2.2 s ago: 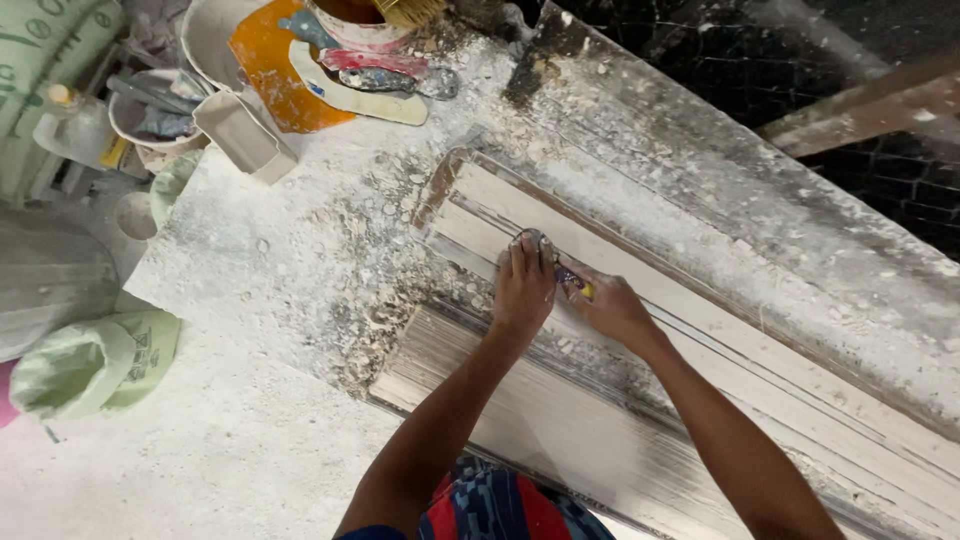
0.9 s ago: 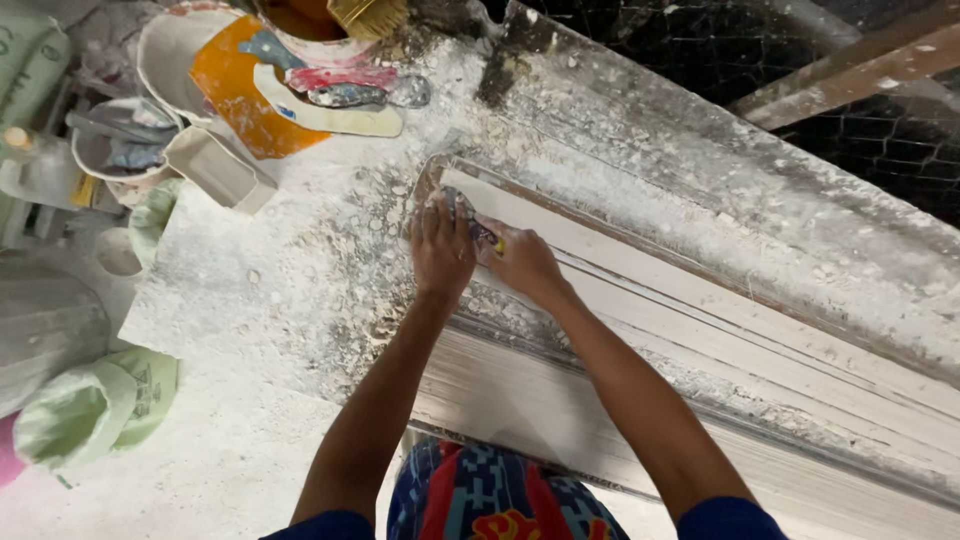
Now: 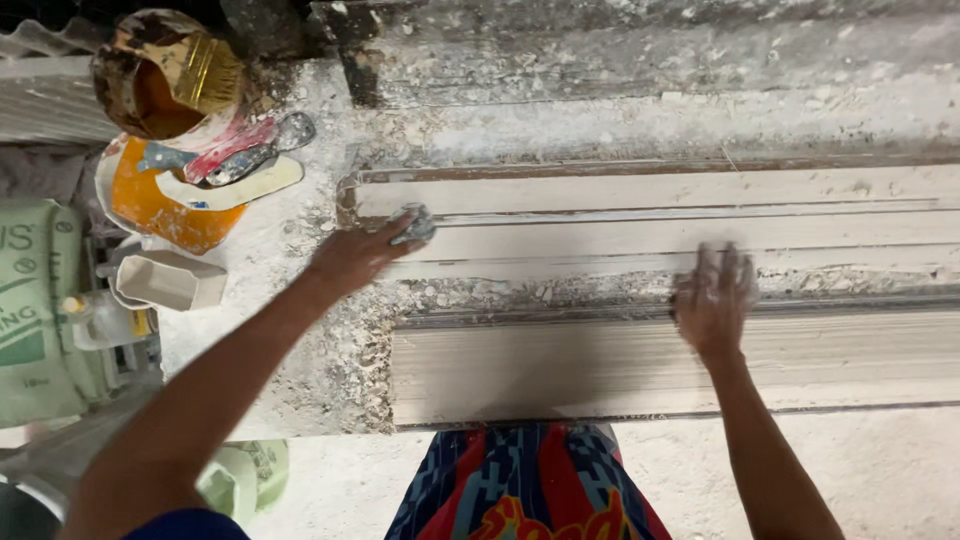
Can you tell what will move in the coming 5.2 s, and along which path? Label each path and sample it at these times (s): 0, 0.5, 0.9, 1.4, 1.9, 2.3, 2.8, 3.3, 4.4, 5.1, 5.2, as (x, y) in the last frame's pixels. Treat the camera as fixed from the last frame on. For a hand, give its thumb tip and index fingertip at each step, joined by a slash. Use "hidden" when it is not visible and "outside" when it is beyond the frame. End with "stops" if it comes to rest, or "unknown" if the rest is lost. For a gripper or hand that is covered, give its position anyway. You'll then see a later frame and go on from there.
plaster-covered putty knife with purple and yellow handle: (402, 234) (398, 236) (436, 233) (490, 227) (558, 220) (656, 217) (664, 211) (707, 211) (725, 209) (793, 207) (844, 202)
left hand: (374, 251)/(426, 242) (383, 248)/(433, 243) (421, 249)/(457, 228) (479, 244)/(513, 236) (553, 238)/(558, 216) (657, 237)/(654, 224) (660, 229)/(673, 224) (697, 223)/(715, 217) (704, 214)/(737, 219) (772, 221)/(824, 212) (841, 220)/(855, 207)
right hand: (681, 274)/(702, 241) (682, 278)/(705, 244) (679, 280)/(703, 248) (672, 280)/(698, 249) (666, 279)/(692, 247) (647, 282)/(672, 250) (833, 276)/(857, 244) (835, 276)/(861, 245) (824, 278)/(853, 248) outside outside

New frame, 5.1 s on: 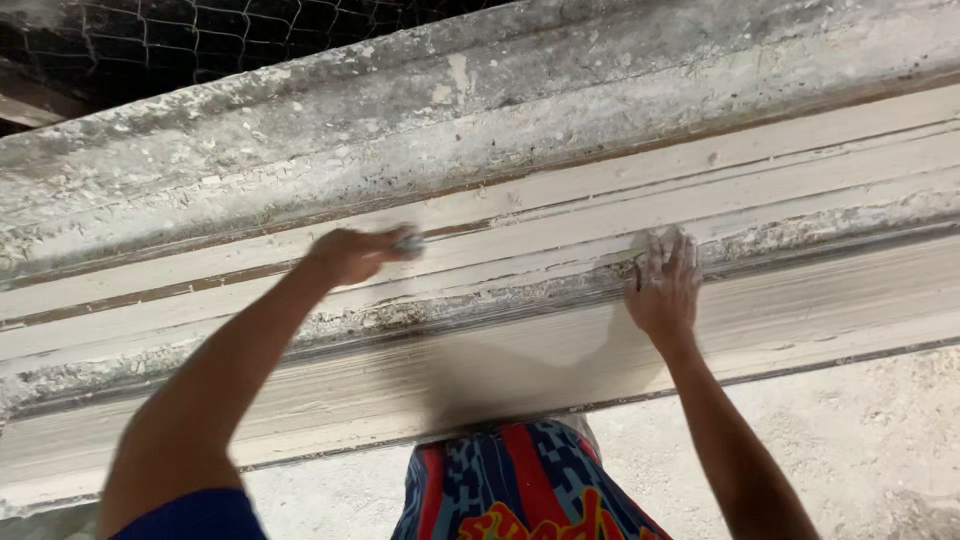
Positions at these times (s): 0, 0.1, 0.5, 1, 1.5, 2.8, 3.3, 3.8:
plaster-covered putty knife with purple and yellow handle: (396, 245) (463, 228) (429, 235) (576, 204) (588, 203) (606, 208) (628, 201) (718, 178)
left hand: (386, 260)/(427, 244) (461, 246)/(481, 230) (409, 244)/(460, 242) (561, 212)/(589, 209) (591, 213)/(599, 212) (604, 219)/(624, 213) (605, 209)/(638, 218) (708, 184)/(730, 174)
right hand: (637, 265)/(657, 231) (631, 271)/(655, 234) (637, 271)/(659, 235) (635, 268)/(666, 231) (612, 273)/(646, 238) (785, 239)/(816, 199) stops

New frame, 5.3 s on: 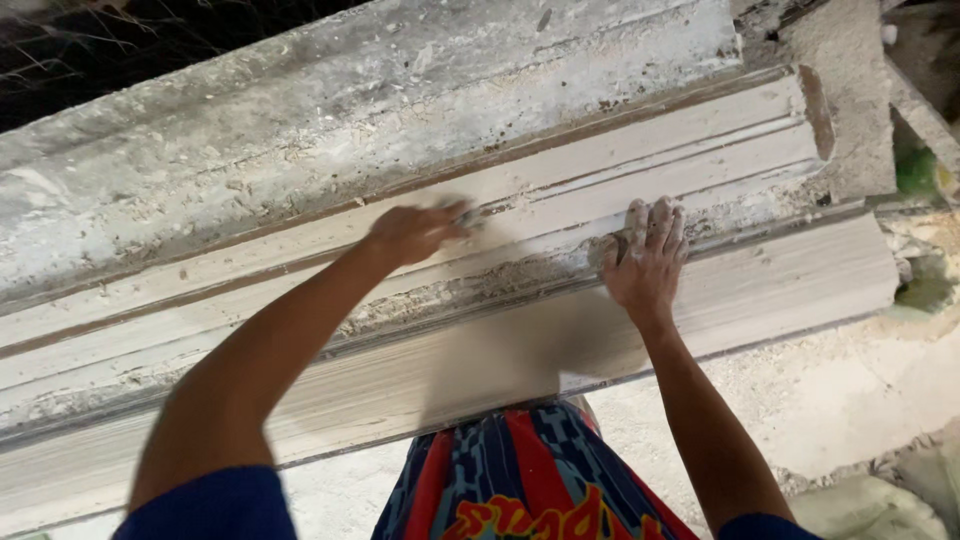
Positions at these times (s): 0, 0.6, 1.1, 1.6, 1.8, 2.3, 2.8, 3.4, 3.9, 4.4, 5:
plaster-covered putty knife with purple and yellow handle: (454, 220) (436, 231) (526, 195) (619, 166) (550, 196) (657, 162) (730, 141) (739, 134) (739, 147) (414, 385) outside
left hand: (450, 234)/(470, 229) (422, 244)/(459, 242) (504, 209)/(541, 208) (616, 179)/(627, 165) (534, 213)/(583, 203) (665, 179)/(664, 155) (721, 155)/(744, 152) (735, 149)/(734, 146) (733, 159)/(768, 125) (426, 394)/(410, 374) outside
right hand: (609, 243)/(641, 204) (611, 241)/(641, 198) (650, 243)/(651, 196) (731, 210)/(758, 166) (735, 211)/(759, 171) (740, 221)/(762, 172) (736, 216)/(772, 176) (732, 209)/(755, 179) (728, 201)/(760, 170) (645, 216)/(645, 214) (291, 435)/(321, 423)

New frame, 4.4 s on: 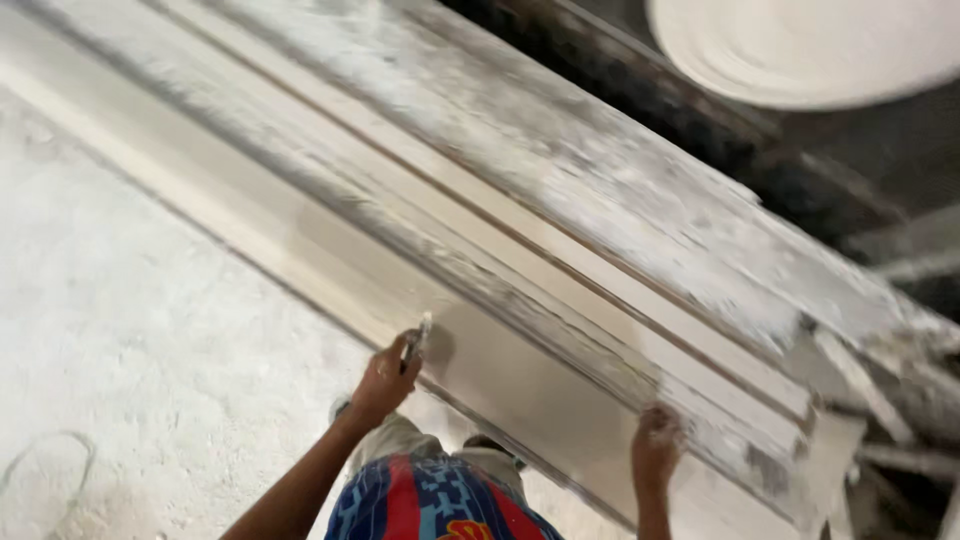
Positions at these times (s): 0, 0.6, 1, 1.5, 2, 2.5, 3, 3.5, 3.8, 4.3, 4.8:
plaster-covered putty knife with purple and yellow handle: (414, 343) (146, 380) (126, 304) (56, 99) (80, 12) outside (57, 3) outside (59, 4) (88, 23) (80, 26)
left hand: (418, 357)/(417, 335) (144, 383)/(162, 378) (119, 300)/(145, 307) (43, 97)/(73, 105) (79, 38)/(77, 4) (81, 15)/outside (63, 22)/outside (63, 17)/outside (70, 27)/(71, 11) (95, 48)/(91, 23) (79, 40)/(75, 16)
right hand: (652, 407)/(651, 407) (303, 285)/(322, 302) (238, 225)/(253, 234) (53, 111)/(71, 101) (62, 6)/(92, 7) outside outside outside outside (62, 10)/(91, 13) (67, 25)/(86, 18)

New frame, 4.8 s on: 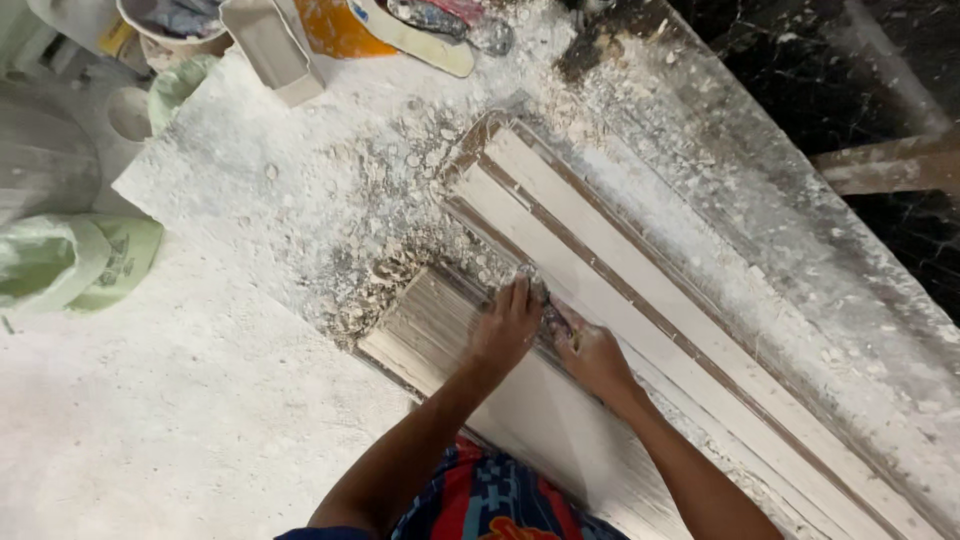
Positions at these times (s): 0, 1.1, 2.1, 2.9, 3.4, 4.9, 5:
plaster-covered putty knife with purple and yellow handle: (546, 307) (471, 307) (470, 244) (475, 247) (471, 241) (563, 317) (547, 301)
left hand: (520, 302)/(525, 277) (484, 328)/(463, 291) (446, 251)/(476, 264) (458, 250)/(484, 255) (440, 230)/(467, 253) (534, 320)/(548, 331) (519, 303)/(542, 294)
right hand: (553, 329)/(552, 294) (483, 363)/(489, 330) (612, 383)/(648, 385) (607, 396)/(639, 393) (607, 392)/(642, 391) (602, 407)/(638, 402) (601, 407)/(638, 402)

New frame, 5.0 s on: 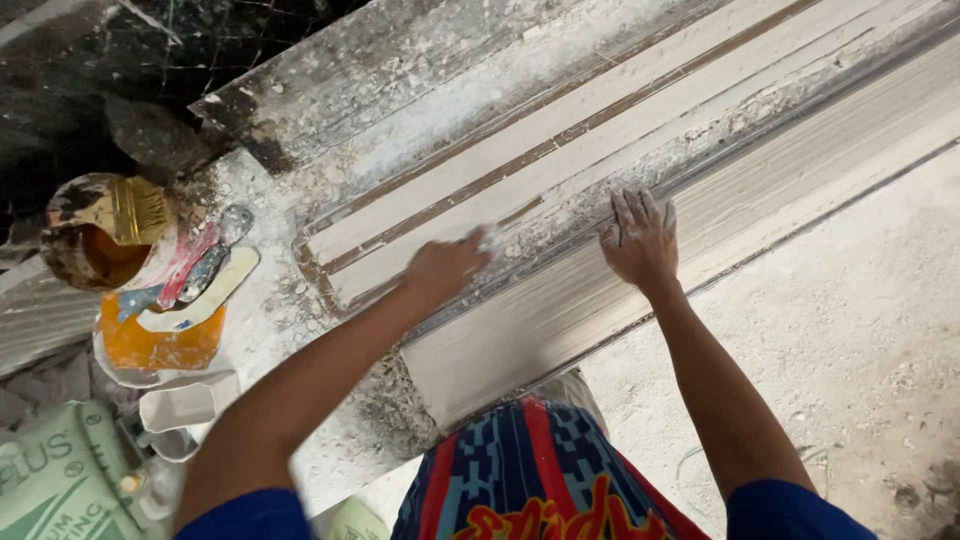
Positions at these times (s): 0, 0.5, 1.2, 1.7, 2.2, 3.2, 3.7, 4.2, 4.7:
plaster-covered putty knife with purple and yellow handle: (480, 243) (525, 215) (462, 252) (488, 232) (567, 178) (583, 181) (547, 199) (582, 182) (641, 151)
left hand: (470, 270)/(474, 244) (527, 236)/(535, 223) (460, 275)/(475, 261) (469, 257)/(496, 243) (580, 192)/(568, 170) (577, 202)/(583, 201) (532, 220)/(565, 200) (583, 202)/(595, 195) (634, 166)/(659, 155)
right hand: (603, 226)/(616, 188) (601, 224)/(616, 188) (602, 229)/(614, 197) (596, 233)/(609, 199) (608, 233)/(609, 216) (706, 186)/(709, 163) (704, 192)/(707, 171) stops

